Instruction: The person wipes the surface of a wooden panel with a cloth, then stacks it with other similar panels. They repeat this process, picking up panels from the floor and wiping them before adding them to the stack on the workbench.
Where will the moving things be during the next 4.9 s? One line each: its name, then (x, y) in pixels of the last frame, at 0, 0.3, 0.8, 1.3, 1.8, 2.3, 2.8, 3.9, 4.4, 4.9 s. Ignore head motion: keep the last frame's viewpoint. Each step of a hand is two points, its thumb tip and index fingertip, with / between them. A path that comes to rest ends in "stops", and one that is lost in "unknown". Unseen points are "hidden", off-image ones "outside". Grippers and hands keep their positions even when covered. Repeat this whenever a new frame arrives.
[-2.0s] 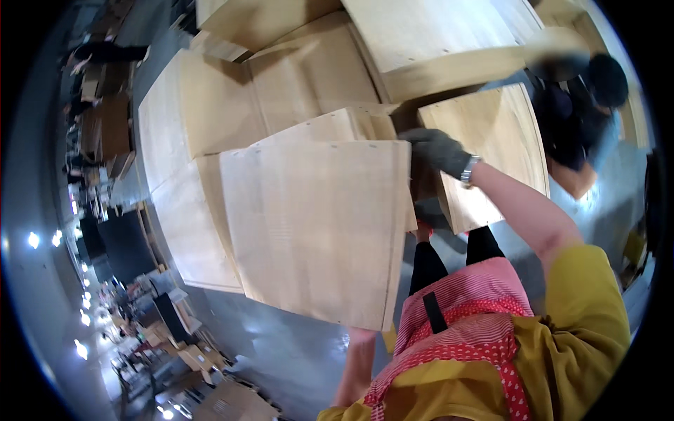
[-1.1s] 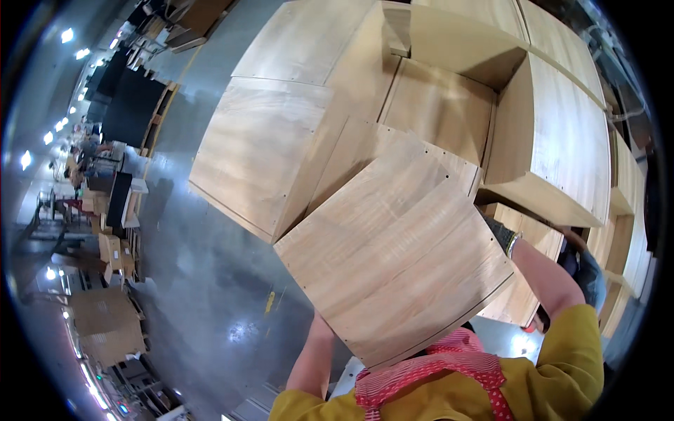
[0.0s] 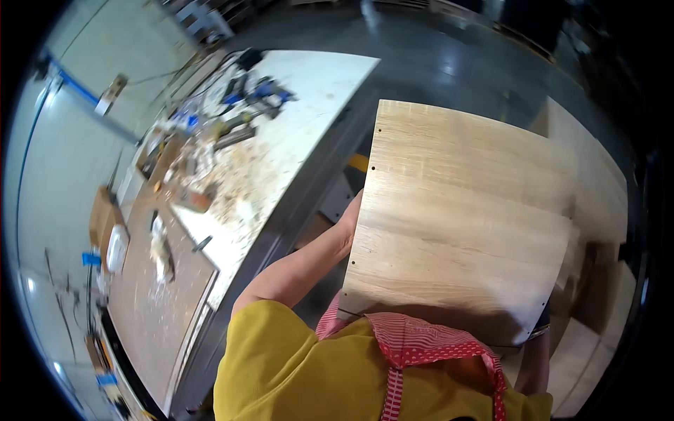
stack of light wooden panels: (458, 221) (361, 215) (224, 298) (187, 354) (186, 358) (182, 352) (177, 340) (160, 324) (156, 320) (155, 318)
left hand: (386, 181)/(409, 188) (267, 215)/(292, 207) (196, 342)/(206, 330) (181, 392)/(187, 381) (173, 380)/(179, 371) (176, 377)/(183, 371) (195, 399)/(204, 395) (188, 382)/(175, 377) (184, 381)/(181, 379) (185, 385)/(181, 383)
right hand: (547, 275)/(541, 265) (509, 215)/(497, 203) (285, 252)/(275, 250) (191, 304)/(196, 309) (190, 308)/(197, 315) (188, 318)/(194, 325) (210, 326)/(219, 334) (202, 324)/(189, 301) (205, 321)/(194, 307) (200, 326)/(192, 315)

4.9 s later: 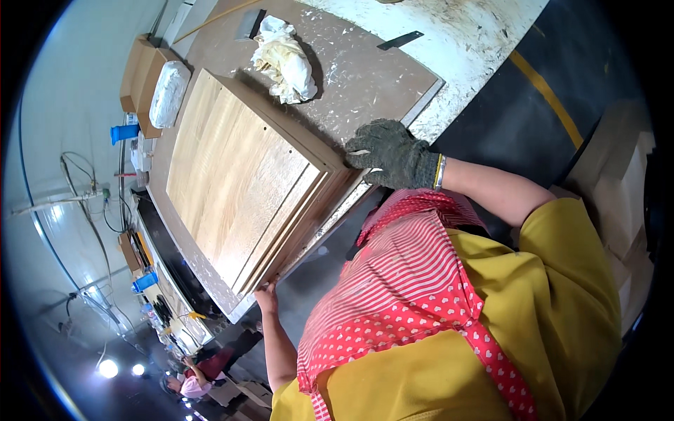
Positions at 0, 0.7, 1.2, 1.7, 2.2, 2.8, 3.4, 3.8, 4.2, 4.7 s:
stack of light wooden panels: (244, 179) (243, 178) (243, 177) (237, 192) (220, 216) (226, 215) (232, 209) (232, 196) (230, 190) (219, 200)
left hand: (275, 279)/(265, 276) (273, 277)/(265, 276) (275, 276)/(265, 274) (269, 276)/(254, 270) (263, 277)/(223, 276) (255, 284)/(240, 273) (247, 283)/(240, 273) (233, 281)/(210, 270) (259, 259)/(239, 240) (277, 260)/(269, 241)
right hand: (367, 177)/(352, 159) (347, 177)/(348, 160) (340, 180)/(320, 153) (334, 175)/(316, 134) (363, 132)/(332, 124) (375, 113)/(348, 104) (344, 148)/(324, 127) (320, 160)/(311, 142) (329, 154)/(306, 144) (306, 156)/(303, 138)

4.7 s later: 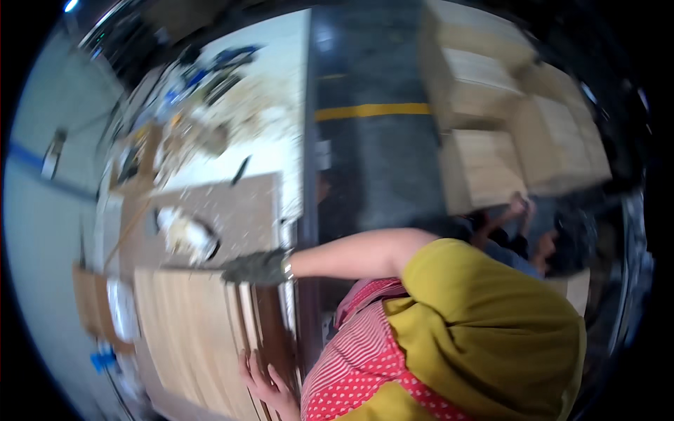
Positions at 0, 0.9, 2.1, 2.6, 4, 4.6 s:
stack of light wooden panels: (479, 72) (479, 72) (486, 72) (485, 75) (291, 171) (199, 351)
left hand: (271, 364)/(254, 353) (400, 133)/(404, 130) (452, 78)/(447, 83) (446, 68)/(445, 76) (252, 298)/(263, 286) outside
right hand: (237, 276)/(230, 269) (441, 157)/(439, 156) (517, 107)/(519, 111) (514, 111)/(513, 112) (410, 122)/(399, 115) (272, 299)/(251, 301)

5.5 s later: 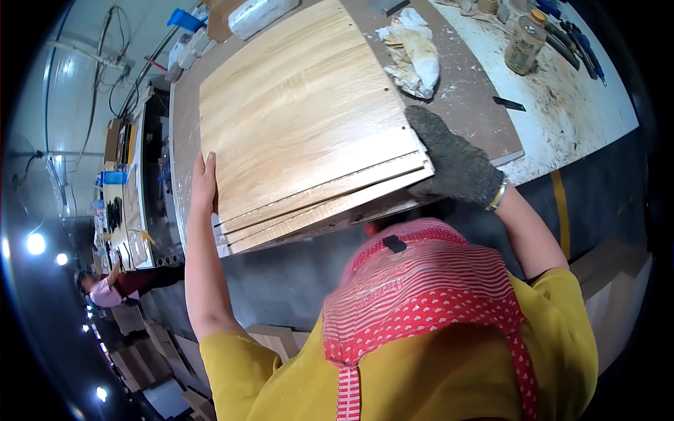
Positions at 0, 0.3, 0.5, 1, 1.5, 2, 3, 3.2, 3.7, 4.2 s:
stack of light wooden panels: (305, 121) (312, 119) (311, 116) (298, 112) (299, 104) (307, 107) stops
left hand: (212, 154)/(207, 150) (219, 147)/(212, 143) (219, 141)/(211, 136) (258, 231)/(219, 198) (241, 213)/(218, 186) (217, 190)/(218, 175) (231, 218)/(232, 204) (262, 240)/(243, 214) (257, 229)/(247, 216) (276, 240)/(251, 217)
right hand: (413, 183)/(412, 116) (415, 165)/(417, 107) (413, 158)/(416, 105) (411, 107)/(411, 73) (407, 94)/(400, 70) (417, 125)/(401, 100) (426, 156)/(432, 116) (430, 172)/(435, 128) (429, 165)/(433, 131) (437, 174)/(445, 137)

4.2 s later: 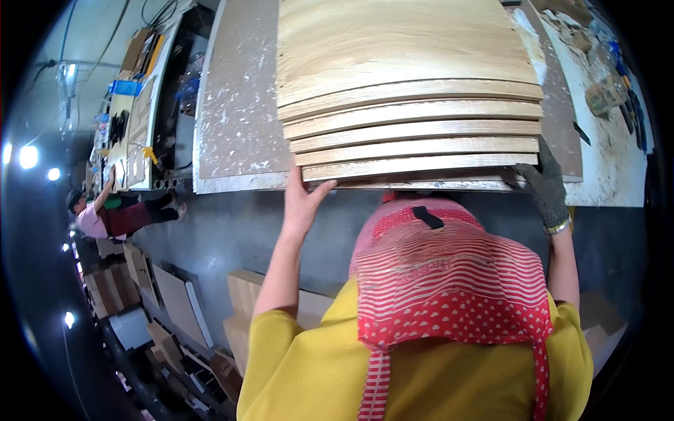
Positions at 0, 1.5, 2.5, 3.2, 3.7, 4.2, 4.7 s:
stack of light wooden panels: (419, 174) (425, 164) (417, 161) (415, 162) (417, 161) (422, 161) (424, 154)
stack of light wooden panels: (405, 53) (401, 36) stops
left hand: (334, 183)/(307, 149) (319, 178)/(305, 157) (326, 174)/(319, 164) (328, 174)/(322, 163) (330, 172)/(320, 172) (331, 184)/(318, 165) (325, 184)/(313, 172)
right hand: (521, 166)/(533, 136) (514, 163)/(524, 134) (512, 163)/(517, 148) (508, 163)/(512, 148) (504, 162)/(514, 145) (503, 172)/(513, 140) (503, 169)/(513, 141)

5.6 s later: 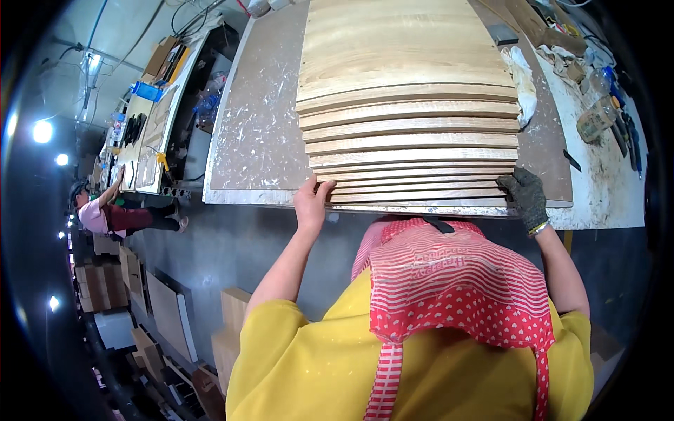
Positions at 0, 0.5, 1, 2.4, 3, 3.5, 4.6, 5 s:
stained white cloth: (521, 84) (521, 84) (521, 84) (521, 84) (521, 84) (522, 68) (599, 168) (611, 181)
left hand: (330, 181)/(327, 181) (333, 189)/(329, 182) (317, 165)/(322, 165) (299, 174)/(297, 169) (317, 189)/(312, 174) (298, 188)/(297, 178) (607, 150)/(603, 149) (591, 125)/(575, 92)
right hand: (505, 189)/(503, 182) (505, 186)/(505, 178) (507, 182)/(507, 186) (502, 93)/(495, 75) (501, 94)/(495, 75) (527, 97)/(533, 76) (593, 178)/(598, 155) (625, 203)/(619, 194)

